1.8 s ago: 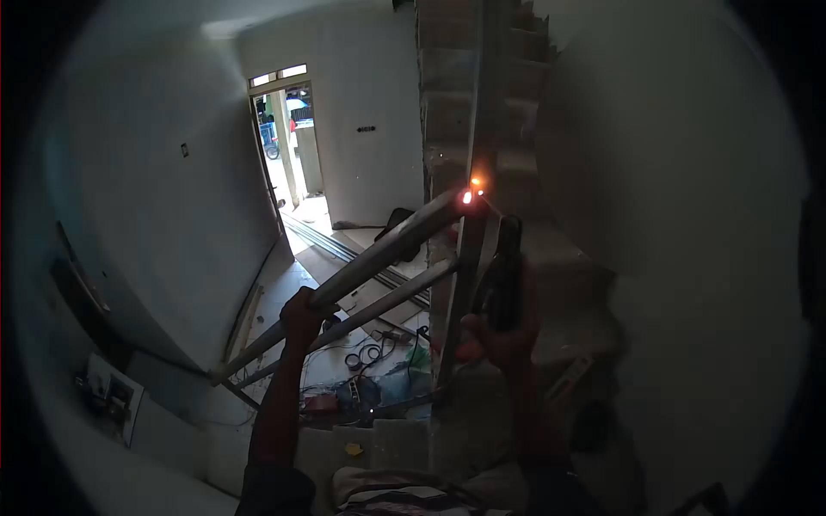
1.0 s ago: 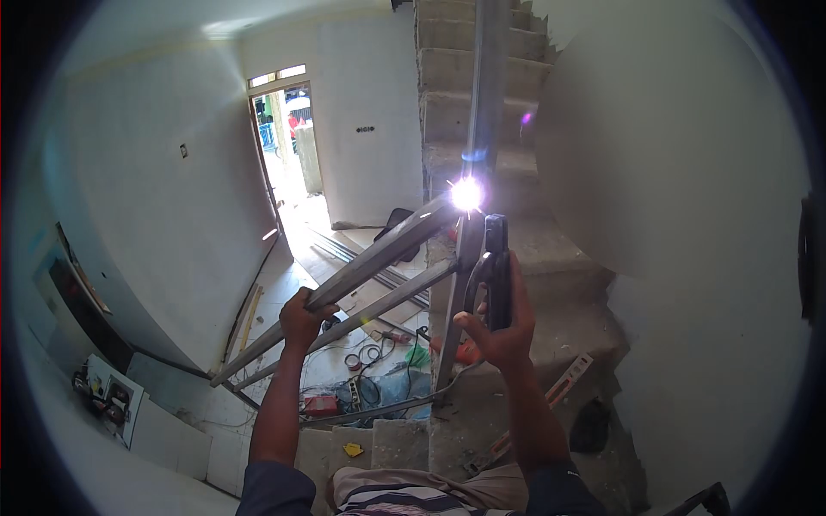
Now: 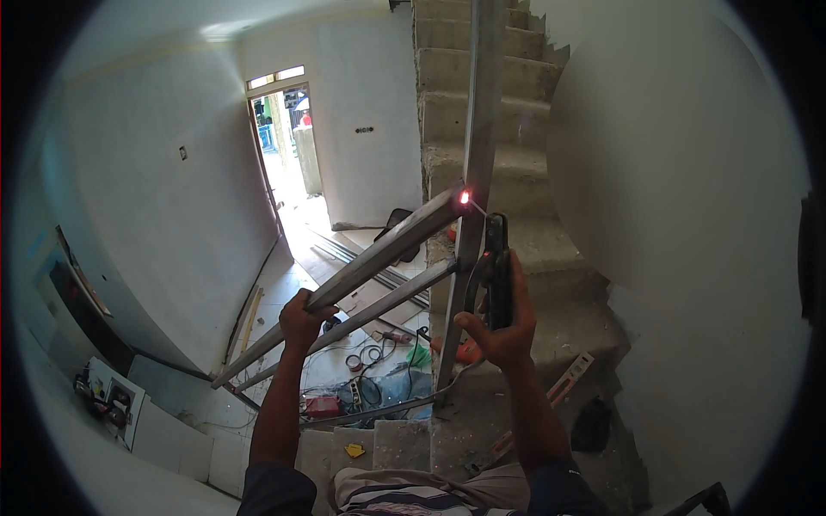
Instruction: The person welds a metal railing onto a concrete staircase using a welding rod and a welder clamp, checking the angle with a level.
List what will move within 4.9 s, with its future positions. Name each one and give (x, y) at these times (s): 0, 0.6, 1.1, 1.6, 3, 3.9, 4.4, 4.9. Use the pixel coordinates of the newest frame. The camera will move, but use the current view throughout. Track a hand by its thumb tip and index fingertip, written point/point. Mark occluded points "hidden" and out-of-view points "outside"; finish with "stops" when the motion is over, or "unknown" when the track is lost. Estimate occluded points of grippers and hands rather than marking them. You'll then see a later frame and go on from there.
black welder clamp: (497, 271) (503, 272) (506, 266) (506, 266) (508, 264) (503, 259) (519, 267) (510, 262)
right hand: (454, 321)/(514, 254) (458, 321)/(519, 257) (465, 316)/(523, 249) (468, 310)/(522, 247) (469, 312)/(522, 246) (465, 318)/(523, 250) (471, 319)/(539, 259) (465, 318)/(525, 250)

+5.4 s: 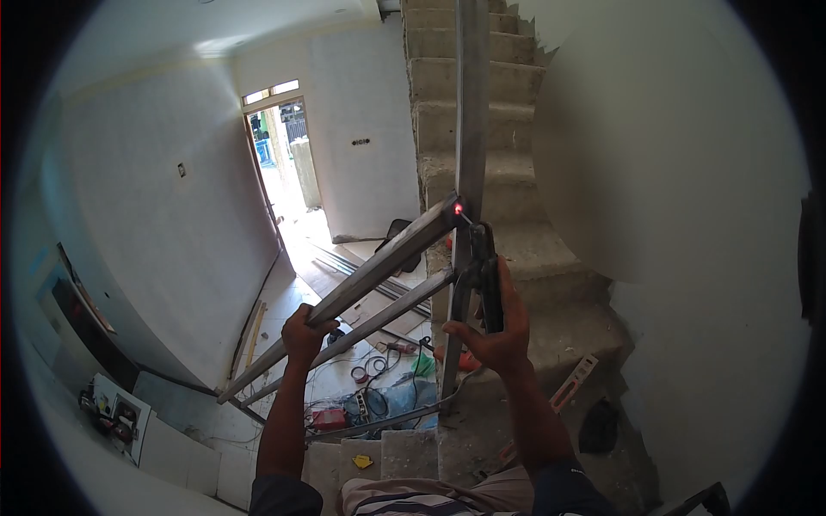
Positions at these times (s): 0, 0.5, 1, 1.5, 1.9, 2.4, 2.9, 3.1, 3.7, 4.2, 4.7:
right hand: (444, 330)/(502, 260) (449, 326)/(499, 266) (443, 329)/(500, 258) (452, 326)/(498, 263) (450, 336)/(501, 259) (454, 327)/(509, 255) (455, 323)/(508, 259) (457, 324)/(514, 252) (450, 324)/(504, 249) (448, 324)/(505, 253) (479, 321)/(508, 248)

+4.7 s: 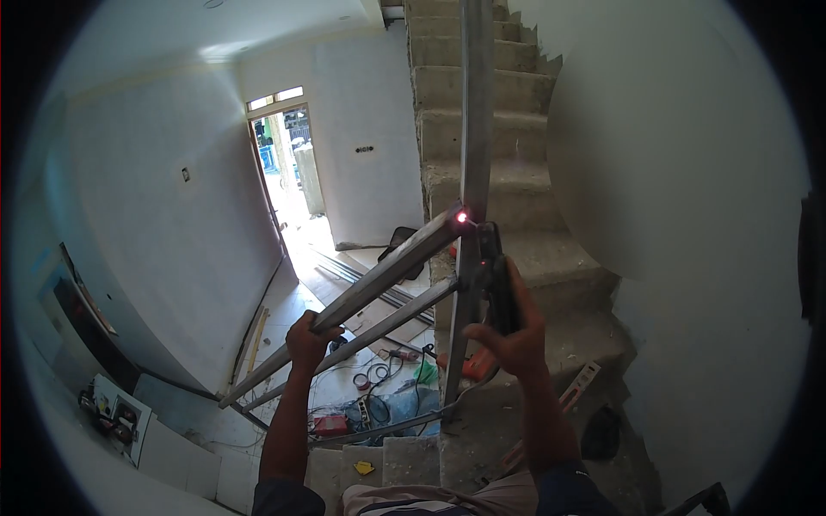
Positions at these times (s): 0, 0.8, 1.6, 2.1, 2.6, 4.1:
black welder clamp: (497, 276) (486, 277) (502, 285) (514, 278) (489, 280) (492, 275)
right hand: (483, 328)/(511, 256) (456, 330)/(504, 261) (496, 325)/(499, 267) (503, 313)/(527, 274) (481, 314)/(502, 275) (484, 305)/(504, 267)

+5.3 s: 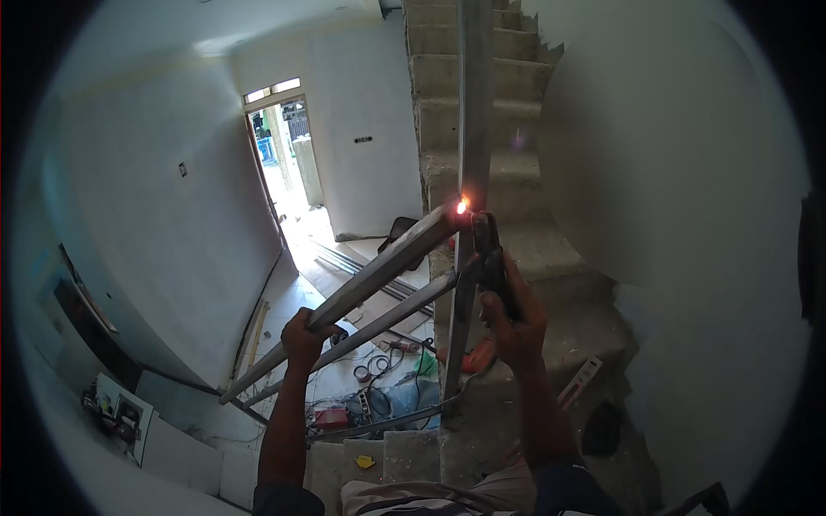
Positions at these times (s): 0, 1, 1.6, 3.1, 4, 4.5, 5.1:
black welder clamp: (493, 264) (490, 261) (488, 265) (502, 265) (501, 401) (505, 413) (486, 419)
left hand: (335, 330)/(316, 321) (338, 328)/(314, 323) (342, 328)/(313, 321) (336, 331)/(315, 323) (341, 325)/(316, 318) (330, 339)/(313, 316) (270, 379)/(264, 357)
right hand: (485, 297)/(505, 256) (484, 293)/(505, 251) (485, 291)/(499, 250) (495, 298)/(516, 257) (481, 413)/(496, 407) (480, 413)/(503, 425) (457, 436)/(470, 449)

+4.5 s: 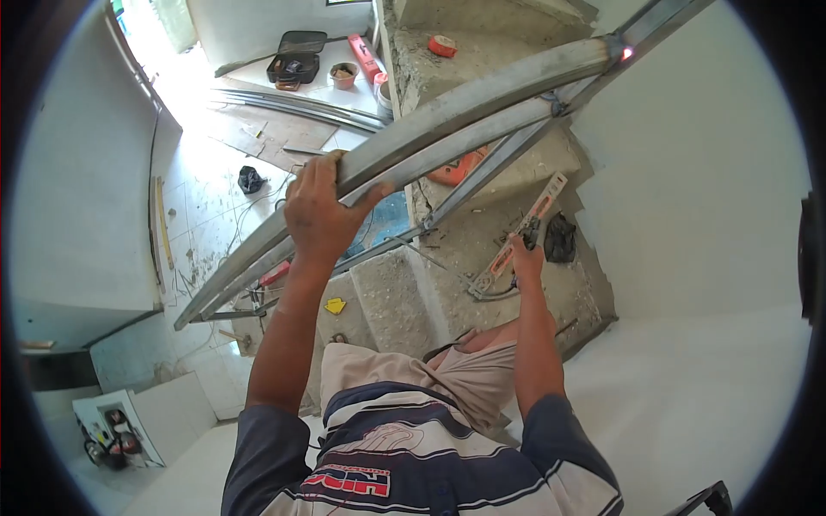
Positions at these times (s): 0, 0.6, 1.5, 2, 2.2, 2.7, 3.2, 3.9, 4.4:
black welder clamp: (530, 233) (531, 244) (344, 363) (254, 282) (230, 257) (169, 251) (164, 300) (169, 278) (193, 260)
left hand: (384, 192)/(340, 166) (254, 278)/(230, 252) (193, 301)/(192, 283) (201, 277)/(214, 279) (218, 281)/(225, 281) (174, 270)/(173, 273) (169, 315)/(169, 319) (158, 294)/(162, 288) (167, 250)/(171, 245)
right hand: (512, 236)/(525, 245) (508, 265)/(515, 275) (355, 353)/(351, 354) (264, 278)/(261, 270) (241, 256)/(234, 251) (294, 357)/(296, 357) (216, 373)/(218, 372) (162, 278)/(165, 281) (190, 254)/(198, 259)

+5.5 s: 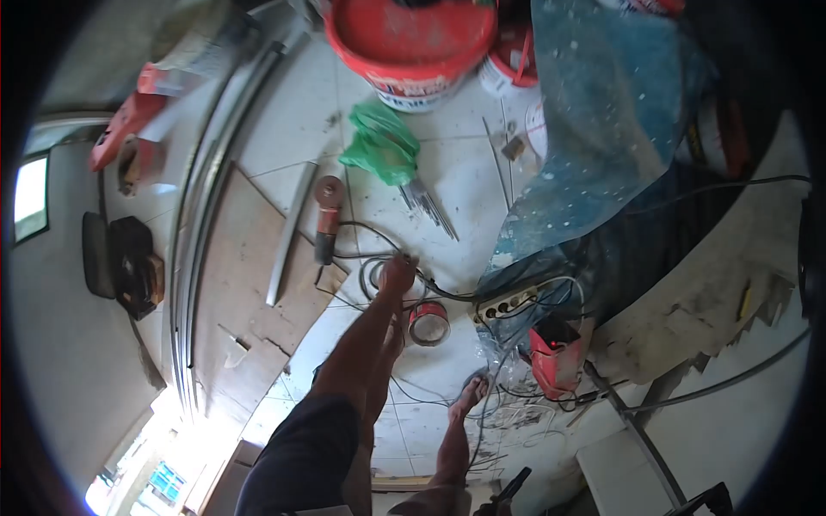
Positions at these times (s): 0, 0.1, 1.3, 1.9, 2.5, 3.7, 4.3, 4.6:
black welder clamp: (508, 490) (488, 483) (449, 512) outside outside hidden hidden hidden
left hand: (417, 261)/(406, 261) (423, 222)/(413, 224) (357, 342)/(351, 337) outside outside unknown
right hand: (507, 497)/(492, 492) (476, 489)/(462, 486) outside/(431, 508) outside unknown

